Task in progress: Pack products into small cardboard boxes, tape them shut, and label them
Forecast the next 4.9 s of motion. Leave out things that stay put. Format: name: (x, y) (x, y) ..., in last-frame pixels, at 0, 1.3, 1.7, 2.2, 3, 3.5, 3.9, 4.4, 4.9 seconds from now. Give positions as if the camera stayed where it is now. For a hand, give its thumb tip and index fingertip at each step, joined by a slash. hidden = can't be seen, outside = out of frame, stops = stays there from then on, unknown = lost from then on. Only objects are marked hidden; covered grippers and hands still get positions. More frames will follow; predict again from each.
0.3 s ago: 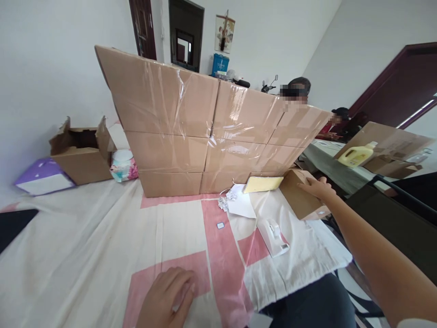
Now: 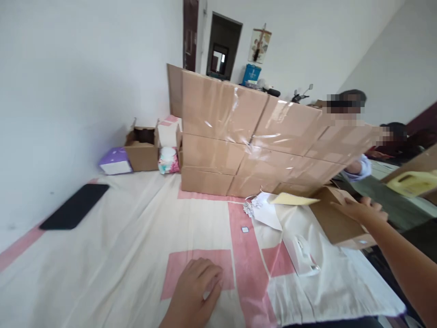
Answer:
purple tissue pack: (115, 161) (115, 159) (99, 158) outside (227, 294) (231, 301) outside (260, 229) (247, 227)
small cardboard box with torn flaps: (143, 149) (142, 145) (133, 142) (166, 246) (256, 238) (260, 242) (260, 233) (266, 255) (265, 250)
left hand: (216, 280)/(221, 282) (111, 161)/(99, 160) (80, 156)/(85, 157) (115, 327)/(92, 309) outside/(203, 283) outside/(218, 268) outside (245, 253)/(257, 209) (232, 231)/(246, 216)
right hand: (329, 198)/(341, 195) (129, 155)/(140, 159) (121, 158)/(134, 164) outside/(213, 277) (294, 243)/(287, 247) (298, 253)/(296, 262) (296, 254)/(293, 261) (296, 265)/(290, 270) (292, 262)/(285, 266)

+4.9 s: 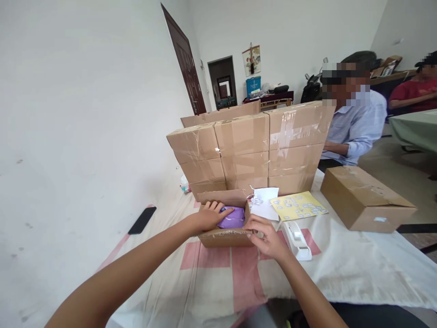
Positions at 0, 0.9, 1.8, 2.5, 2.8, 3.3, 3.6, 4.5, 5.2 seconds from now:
left hand: (220, 221)/(233, 209) (186, 210)/(204, 206) (205, 217)/(205, 221) (205, 216)/(206, 215) (205, 216)/(205, 214) (204, 216)/(205, 214) (219, 222)/(222, 217) (307, 259)/(295, 221) (308, 257)/(295, 222)
right hand: (248, 232)/(243, 235) (251, 219)/(251, 224) (253, 219)/(247, 211) (252, 218)/(246, 211) (261, 220)/(254, 212) (271, 216)/(263, 210) (280, 214)/(273, 209) (306, 232)/(312, 244) (295, 234)/(301, 246)

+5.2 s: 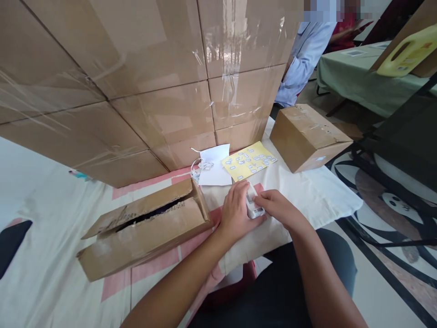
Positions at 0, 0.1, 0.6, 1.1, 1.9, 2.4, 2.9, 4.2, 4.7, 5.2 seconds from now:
small cardboard box with torn flaps: (145, 228) (145, 228) (145, 228) (145, 228) (145, 228) (145, 228) (145, 228) (138, 233) (137, 235) (132, 238)
strip of clear tape: hidden hidden (258, 212) (261, 215) (257, 218) (243, 230) (216, 233) (65, 266) (90, 239) (67, 244)
left hand: (263, 215)/(250, 183) (262, 214)/(249, 183) (258, 212)/(249, 183) (260, 213)/(249, 183) (258, 219)/(262, 209) (242, 229)/(238, 224) (220, 245)/(206, 239) (68, 276)/(69, 278) (100, 243)/(98, 238) (58, 249)/(73, 258)
right hand: (250, 197)/(257, 208) (251, 197)/(258, 208) (257, 207)/(268, 221) (259, 214)/(269, 228) (261, 218)/(261, 226) (249, 233)/(249, 246) (223, 238)/(222, 244) (135, 241)/(132, 206) (134, 250)/(135, 209) (133, 247)/(137, 208)

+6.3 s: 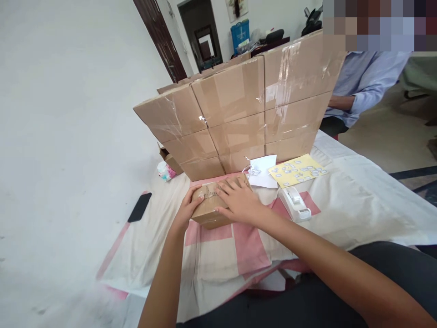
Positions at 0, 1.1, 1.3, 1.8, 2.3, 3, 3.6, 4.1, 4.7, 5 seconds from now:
yellow sticker sheet: (298, 170) (290, 173) (292, 174) (287, 176) (283, 172) (279, 170) stops
small white label sticker: hidden hidden hidden hidden (300, 173) (279, 198) stops
left hand: (203, 195)/(201, 187) (303, 243)/(301, 243) (295, 233)/(297, 232) (293, 230)/(295, 231) (287, 218)/(290, 219) (275, 199)/(278, 205) (273, 198)/(274, 206) stops
right hand: (214, 208)/(214, 189) (307, 164)/(300, 161) (312, 166)/(304, 165) (305, 173)/(305, 174) (302, 174)/(304, 175) (282, 197)/(279, 190) (279, 197)/(280, 202) (279, 197)/(278, 202) (280, 194)/(278, 197) (282, 194)/(279, 197)

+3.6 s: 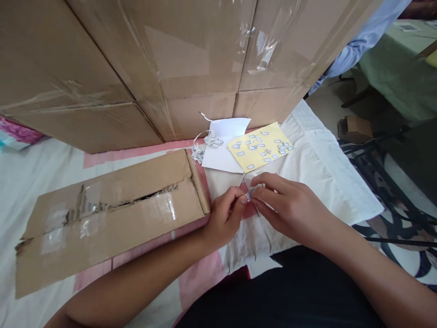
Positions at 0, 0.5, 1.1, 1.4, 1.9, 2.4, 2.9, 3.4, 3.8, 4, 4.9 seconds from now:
small white label sticker: (249, 196) (250, 196) (250, 195) (251, 194) (252, 193) (248, 191) (255, 185) (275, 146) (269, 146) stops
left hand: (245, 198)/(244, 207) (245, 196)/(244, 206) (244, 196)/(244, 206) (244, 195)/(244, 206) (244, 195)/(243, 205) (241, 192)/(240, 203) (246, 192)/(252, 194) stops
right hand: (257, 197)/(256, 203) (257, 199)/(253, 205) (260, 194)/(254, 198) (262, 193)/(256, 196) (265, 193)/(259, 197) (270, 187)/(267, 192) (263, 182)/(259, 186) (278, 146)/(276, 149) (272, 148)/(269, 149) (271, 148)/(268, 151) (273, 145)/(272, 147)

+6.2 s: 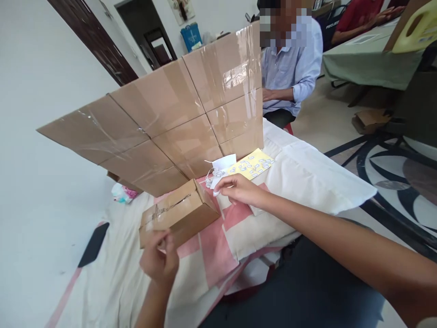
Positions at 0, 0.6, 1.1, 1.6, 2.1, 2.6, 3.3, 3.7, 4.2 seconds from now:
small white label sticker: (216, 192) (217, 196) (212, 197) (211, 199) (211, 203) stops
left hand: (173, 233)/(170, 230) (166, 209)/(163, 199) stops
right hand: (220, 194)/(216, 195) (216, 197)/(217, 202) (212, 197)/(211, 202) (211, 199)/(209, 202) (213, 207)/(206, 204) (216, 217)/(205, 209) (218, 218)/(208, 205) (217, 223)/(207, 218) (217, 222)/(213, 225)

